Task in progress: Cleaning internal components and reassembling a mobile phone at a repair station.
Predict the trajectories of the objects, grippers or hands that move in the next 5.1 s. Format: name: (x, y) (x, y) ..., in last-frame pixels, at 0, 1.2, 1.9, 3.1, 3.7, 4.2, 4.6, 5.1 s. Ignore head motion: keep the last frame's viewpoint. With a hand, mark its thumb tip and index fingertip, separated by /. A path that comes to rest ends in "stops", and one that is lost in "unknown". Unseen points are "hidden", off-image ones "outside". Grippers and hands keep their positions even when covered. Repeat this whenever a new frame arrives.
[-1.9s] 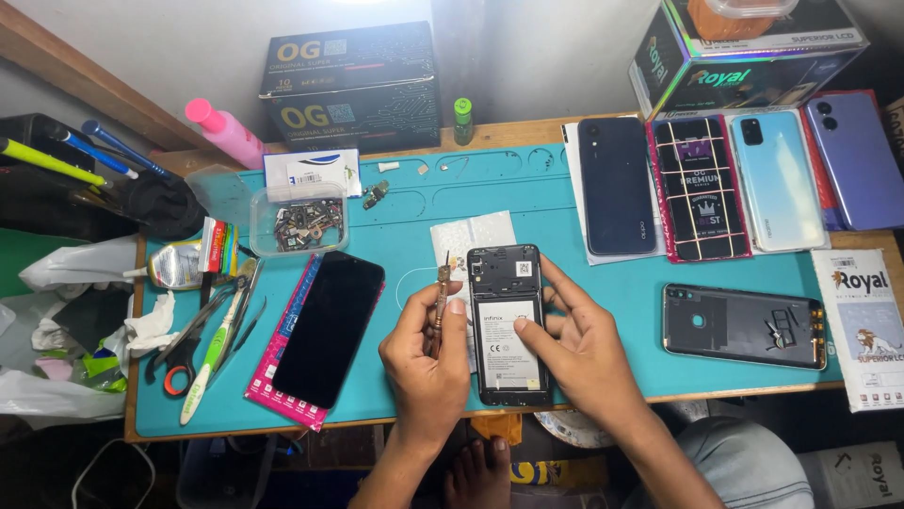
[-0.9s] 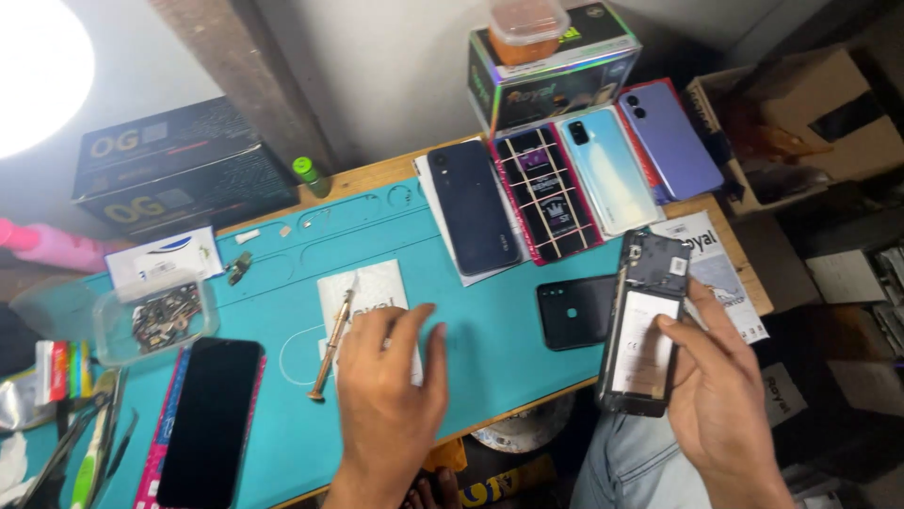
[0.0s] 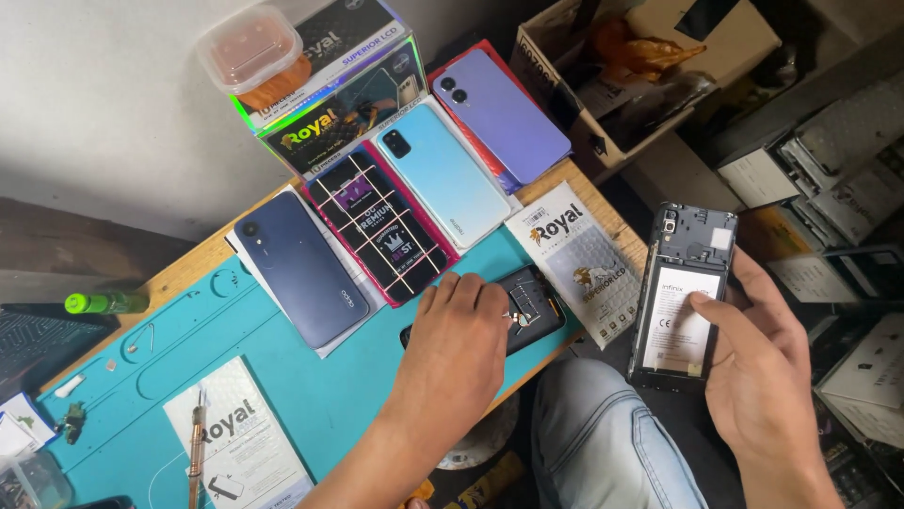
opened black phone with exposed battery: (684, 300) (648, 309) (326, 466) outside (347, 451) (351, 458) (290, 461) (297, 455)
small copper-handled screwdriver: (196, 450) (196, 450) (196, 450) (196, 450) (196, 450) (174, 450) outside outside
round fingerprint sensor with flex cable: (517, 320) (366, 394) outside outside outside outside stops
left hand: (503, 321)/(494, 314) (366, 391)/(362, 404) outside/(224, 506) outside (216, 505)/(213, 475) (165, 468)/(167, 445) outside outside
right hand: (702, 298)/(713, 243) (665, 312)/(673, 246) (323, 460)/(328, 394) outside/(270, 460) (343, 434)/(349, 385) (344, 449)/(355, 360) (288, 471)/(287, 463) (288, 465)/(307, 470)

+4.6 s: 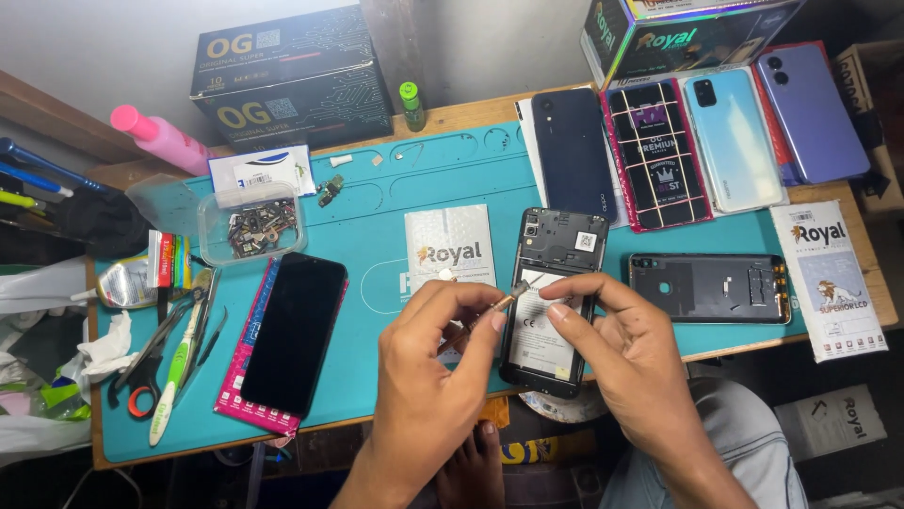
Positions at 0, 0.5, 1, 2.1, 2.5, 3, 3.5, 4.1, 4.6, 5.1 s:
small copper-handled screwdriver: (501, 304) (513, 314) (526, 310) (513, 327) (510, 329) (512, 330) (499, 325) (505, 318) (525, 296) (522, 300)
left hand: (495, 312)/(507, 307) (502, 325)/(510, 310) (511, 328)/(517, 316) (503, 338)/(514, 325) (498, 338)/(514, 326) (501, 340)/(513, 327) (495, 335)/(505, 314) (505, 329)/(509, 309) (506, 319)/(517, 297) (510, 318)/(511, 304)
right hand: (554, 308)/(544, 304) (540, 306)/(545, 320) (545, 304)/(545, 319) (562, 292)/(551, 297) (558, 301)/(543, 298) (561, 300)/(545, 298) (555, 312)/(623, 203) (552, 318)/(576, 233) stops

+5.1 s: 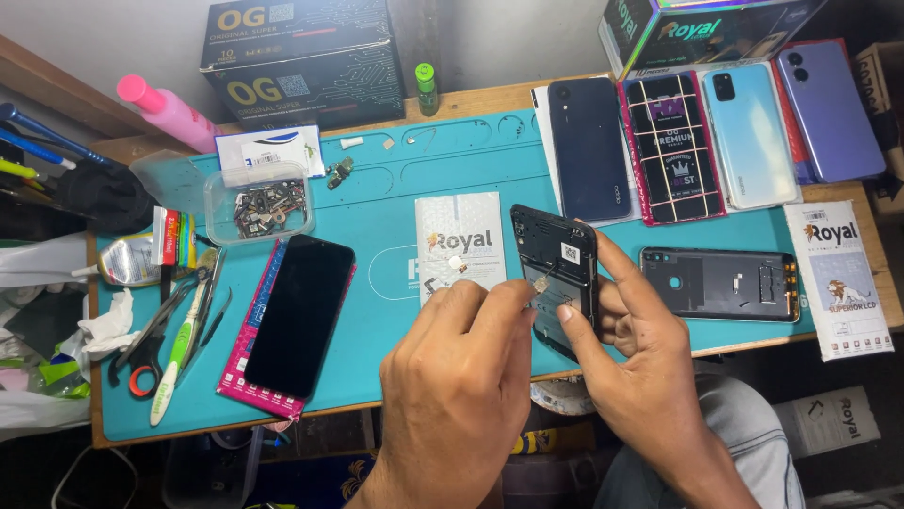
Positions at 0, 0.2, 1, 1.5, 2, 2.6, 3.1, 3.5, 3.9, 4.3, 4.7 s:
opened black phone with exposed battery: (558, 287) (558, 288) (553, 307) (536, 310) (542, 312) (533, 326) (531, 330) (534, 334) (545, 333) (544, 336) (563, 334)
small copper-handled screwdriver: (537, 288) (533, 292) (433, 257) (520, 359) (504, 324) (505, 310) (511, 318) (514, 325) (520, 334) (456, 298) (456, 294)
round fingerprint sensor with flex cable: (458, 264) (458, 264) (506, 295) (539, 316) (527, 305) (535, 295) (535, 305) (539, 312) (545, 309) (544, 304) (569, 293)
left hand: (523, 307)/(525, 292) (522, 301)/(511, 324) (446, 271)/(447, 271) (521, 323)/(527, 326) (503, 321)/(517, 297) (521, 305)/(524, 294) (525, 315)/(525, 300) (522, 320)/(528, 308) (521, 330)/(525, 305) (510, 307)/(486, 261) (497, 300)/(491, 263)
right hand: (565, 312)/(588, 228) (567, 306)/(590, 222) (560, 305)/(589, 219) (548, 309)/(545, 324) (547, 315)/(594, 201) (545, 307)/(554, 263) (544, 308)/(550, 270) (546, 309)/(550, 276) (557, 302)/(560, 276) (561, 301)/(563, 272) (588, 291)/(589, 266)

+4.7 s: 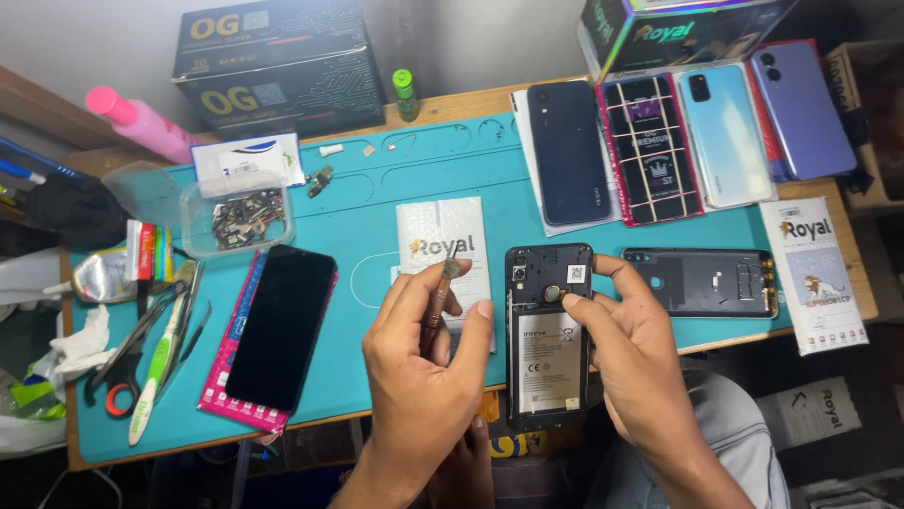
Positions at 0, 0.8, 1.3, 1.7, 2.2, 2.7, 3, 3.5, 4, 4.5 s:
opened black phone with exposed battery: (548, 335) (891, 356) (861, 335) (696, 305) (534, 335) (500, 346) (491, 353) (491, 361) stops
small copper-handled screwdriver: (438, 300) (716, 266) (723, 267) (611, 263) (477, 338) (456, 341) (465, 340) (461, 348) (408, 338) (410, 334)
round fingerprint sensor with flex cable: (552, 294) outside (898, 301) (707, 258) (530, 287) (493, 304) (492, 311) (490, 322) (488, 333) (485, 332)
tiny metal connector bracket: (716, 281) hidden hidden (690, 283) (529, 338) (491, 316) (493, 322) (489, 331) (498, 334) (496, 334)
left hand: (480, 304)/(473, 267) (711, 289)/(710, 264) (705, 284)/(708, 273) (660, 275)/(649, 281) (518, 346)/(512, 328) (491, 334)/(487, 323) (495, 331)/(493, 321) (494, 342)/(483, 319) (469, 341)/(438, 288) (478, 337)/(438, 285)
right hand: (570, 292)/(572, 267) outside outside (713, 304)/(731, 242) (540, 333)/(535, 338) (513, 348)/(541, 239) (518, 329)/(499, 295) (519, 327)/(503, 307) (521, 330)/(513, 310) (520, 331)/(518, 308)

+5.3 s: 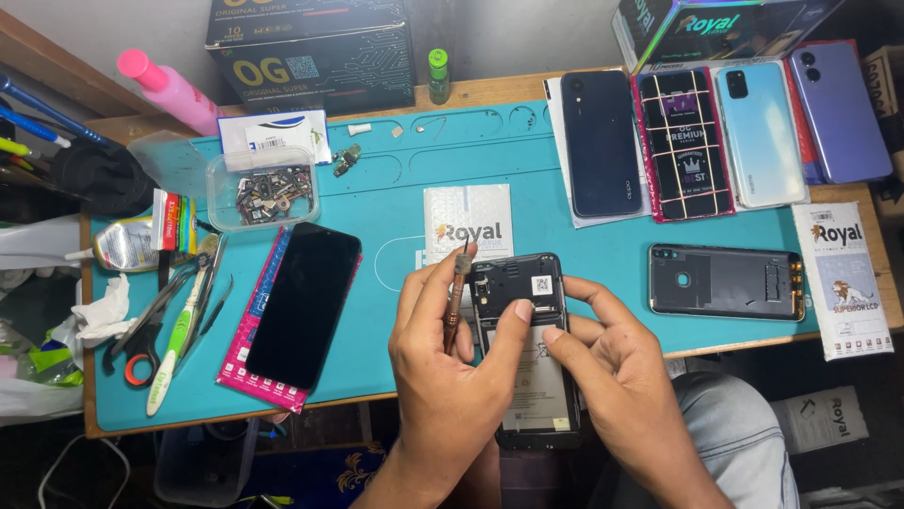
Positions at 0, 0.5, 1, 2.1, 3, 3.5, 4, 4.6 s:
opened black phone with exposed battery: (525, 349) (543, 312) (546, 304) (552, 303) (550, 297) (552, 290) (549, 288) (542, 321)
small copper-handled screwdriver: (456, 294) (512, 317) (525, 322) (507, 336) (557, 299) hidden hidden (417, 252)
round fingerprint sensor with flex cable: (536, 281) (544, 259) (548, 253) (555, 252) (542, 261) (544, 259) (541, 261) (546, 269)
tiny metal connector bracket: (544, 310) (565, 266) (570, 261) (576, 260) hidden hidden hidden (567, 277)
left hand: (518, 304)/(476, 247) (511, 322)/(523, 306) (525, 326)/(534, 309) (511, 338)/(517, 316) (538, 320)/(546, 305) (545, 323)/(558, 310) (547, 321)/(559, 317) (423, 268)/(404, 238)
right hand: (548, 326)/(532, 283) (553, 307)/(543, 310) (554, 302)/(547, 306) (562, 299)/(588, 210) (555, 312)/(583, 224) (560, 310)/(587, 225) (557, 316)/(587, 226) (579, 333)/(583, 244)

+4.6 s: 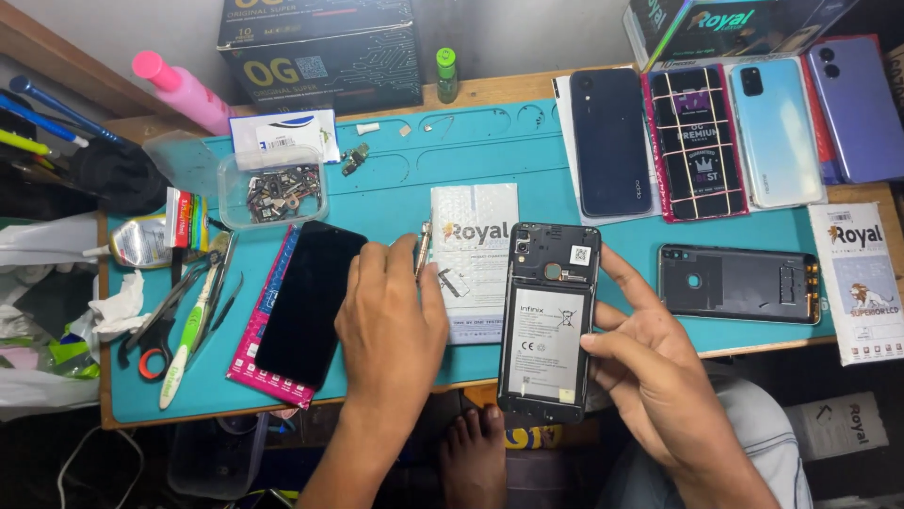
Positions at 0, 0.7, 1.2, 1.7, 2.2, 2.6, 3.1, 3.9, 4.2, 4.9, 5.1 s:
opened black phone with exposed battery: (548, 322) (529, 326) (528, 320) (531, 318) (526, 315) (525, 315) (533, 318) (492, 324) (489, 324) stops
round fingerprint sensor with flex cable: (552, 270) (543, 277) (543, 273) (542, 269) (536, 264) (535, 262) (552, 272) (485, 280) (482, 281) stops
tiny metal connector bracket: (573, 279) (564, 289) (564, 284) (563, 278) (557, 273) (555, 271) (568, 281) (508, 285) (504, 286) stops
left hand: (429, 267)/(410, 238) (509, 331)/(502, 287) (512, 330)/(500, 284) (516, 324)/(509, 284) (511, 320)/(504, 281) (510, 319)/(502, 279) (523, 334)/(509, 286) (508, 313)/(465, 223) (508, 316)/(470, 229) stops
right hand: (585, 335)/(590, 245) (580, 299)/(581, 277) (575, 300)/(579, 266) (565, 306)/(567, 260) (563, 319)/(555, 253) (563, 321)/(558, 250) (580, 305)/(569, 262) (522, 358)/(523, 243) (515, 359)/(516, 242) (517, 341)/(515, 242) (512, 341)/(514, 243)

